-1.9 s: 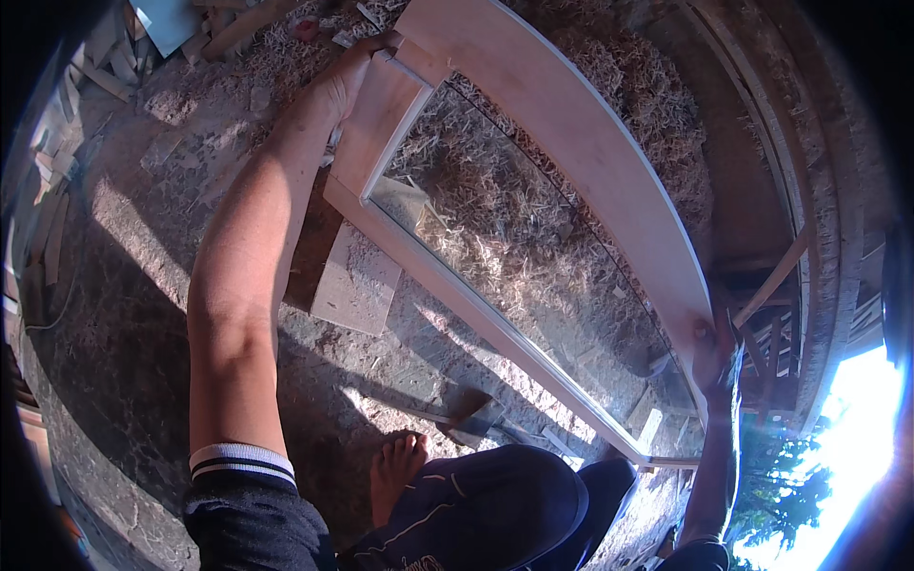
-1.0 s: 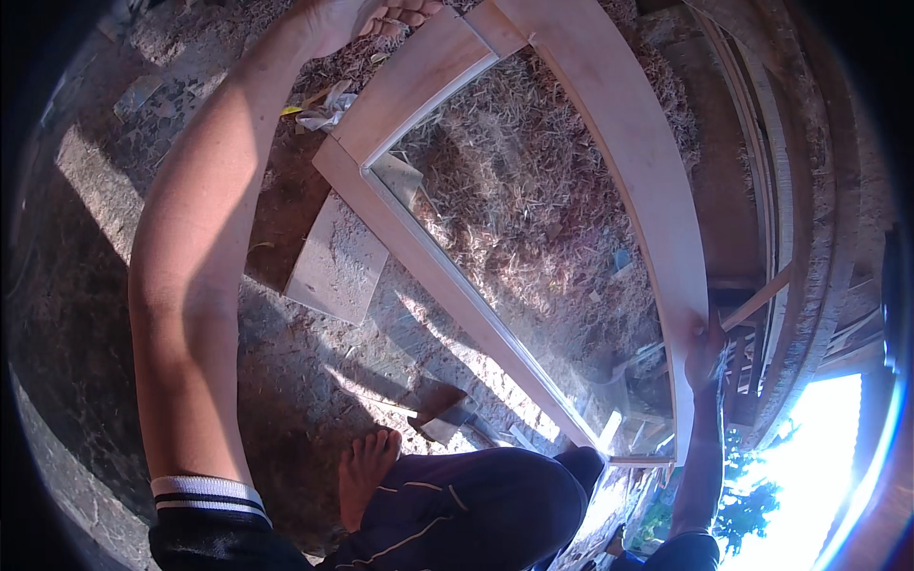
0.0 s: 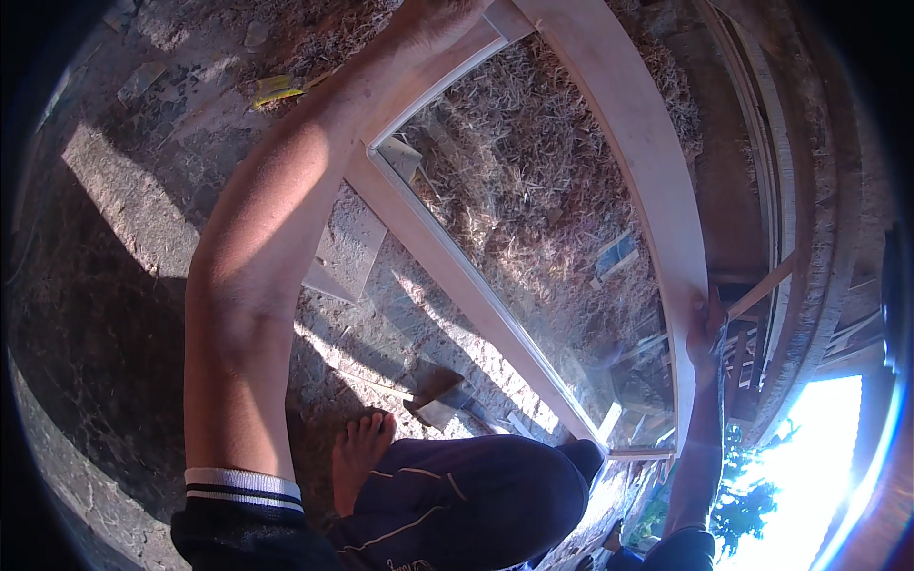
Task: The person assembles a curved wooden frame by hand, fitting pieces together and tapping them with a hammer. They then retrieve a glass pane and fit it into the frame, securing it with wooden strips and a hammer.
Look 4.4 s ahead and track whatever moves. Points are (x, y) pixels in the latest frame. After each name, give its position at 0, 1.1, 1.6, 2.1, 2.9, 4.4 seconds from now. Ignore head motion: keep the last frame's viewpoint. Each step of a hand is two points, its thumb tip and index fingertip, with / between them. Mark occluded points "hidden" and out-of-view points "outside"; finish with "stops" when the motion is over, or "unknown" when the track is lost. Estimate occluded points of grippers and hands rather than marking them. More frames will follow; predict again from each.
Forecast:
wooden frame with glass pane: (657, 171) (653, 275) (626, 317) (645, 284) (626, 310) (667, 282)
hammer with green handle: hidden hidden (514, 549) (449, 521) hidden outside
left hand: outside (673, 177)/(637, 127) (612, 86)/(609, 60) (622, 89)/(610, 61) (670, 149)/(621, 110) (729, 243)/(726, 213)
right hand: (696, 299)/(702, 277) (666, 305)/(677, 280) (562, 494)/(577, 483) (456, 538)/(460, 538) (529, 519)/(540, 514) outside

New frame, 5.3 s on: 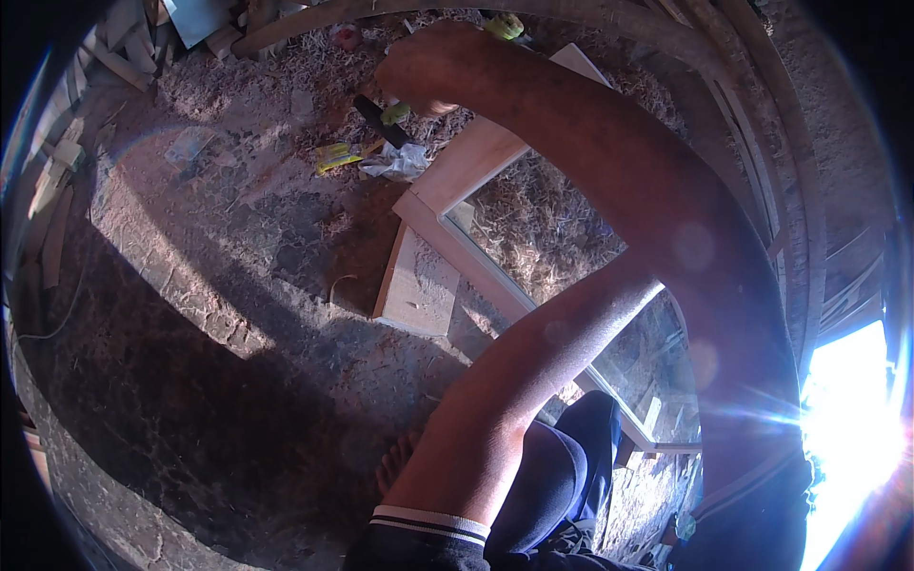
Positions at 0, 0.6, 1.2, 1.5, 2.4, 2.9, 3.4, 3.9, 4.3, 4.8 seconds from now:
wooden frame with glass pane: (478, 160) (690, 320) (689, 299) (691, 304) (684, 293) (683, 254) (675, 214) (682, 322) (672, 339) (702, 365)
hammer with green handle: (397, 111) (424, 111) (475, 74) (559, 107) (750, 250) (717, 234) (712, 221) (747, 256) (778, 324) (701, 503)
left hand: (715, 252)/(727, 223) (716, 248)/(722, 220) (714, 245)/(708, 224) (721, 257)/(685, 243) (702, 256)/(668, 240) (553, 49)/(529, 34) (569, 54)/(564, 41) (567, 71)/(569, 25) (619, 208)/(627, 155) (701, 358)/(695, 331)
right hand: (425, 90)/(405, 93) (431, 108)/(423, 98) (522, 47)/(488, 21) (639, 76)/(616, 28) (729, 233)/(716, 236) (720, 227)/(711, 229) (727, 228)/(719, 231) (693, 237)/(695, 245) (754, 321)/(740, 318) (710, 473)/(708, 468)

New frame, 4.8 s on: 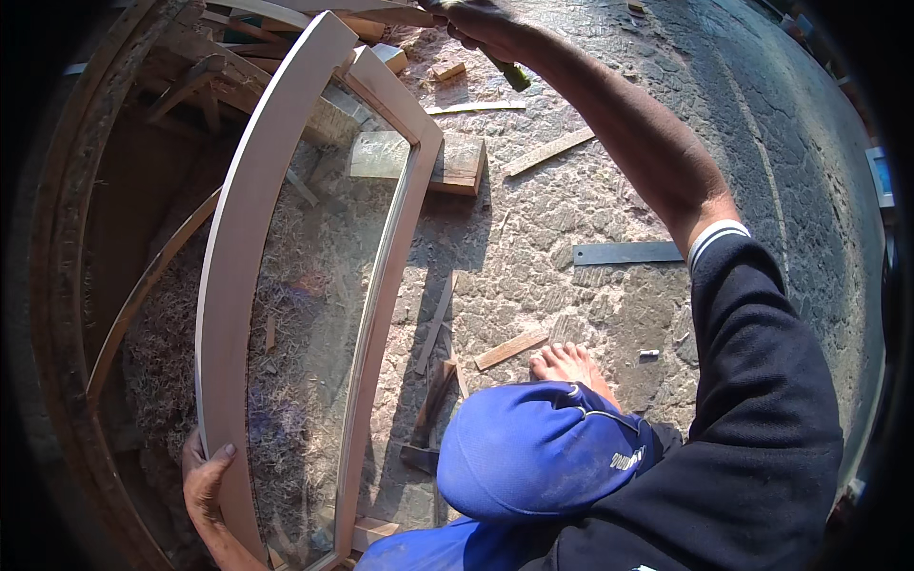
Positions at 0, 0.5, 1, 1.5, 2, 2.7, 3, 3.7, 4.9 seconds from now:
wooden frame with glass pane: (231, 264) (227, 229) (228, 236) (230, 241) (229, 247) (255, 374) (242, 362) (227, 531) outside
hammer with green handle: (483, 46) (477, 43) (472, 41) (468, 40) (364, 77) (188, 208) (204, 118) (124, 433) outside
left hand: (234, 446)/(223, 425) (226, 418)/(222, 407) (228, 421)/(225, 410) (231, 420)/(229, 408) (234, 421)/(232, 409) (213, 453)/(176, 443) outside outside outside
right hand: (416, 7)/(412, 5) (426, 40)/(427, 39) (420, 42)/(423, 40) (415, 40)/(420, 38) (410, 27)/(417, 24) (193, 223)/(190, 203) (215, 135)/(214, 115) (134, 439)/(114, 429) outside

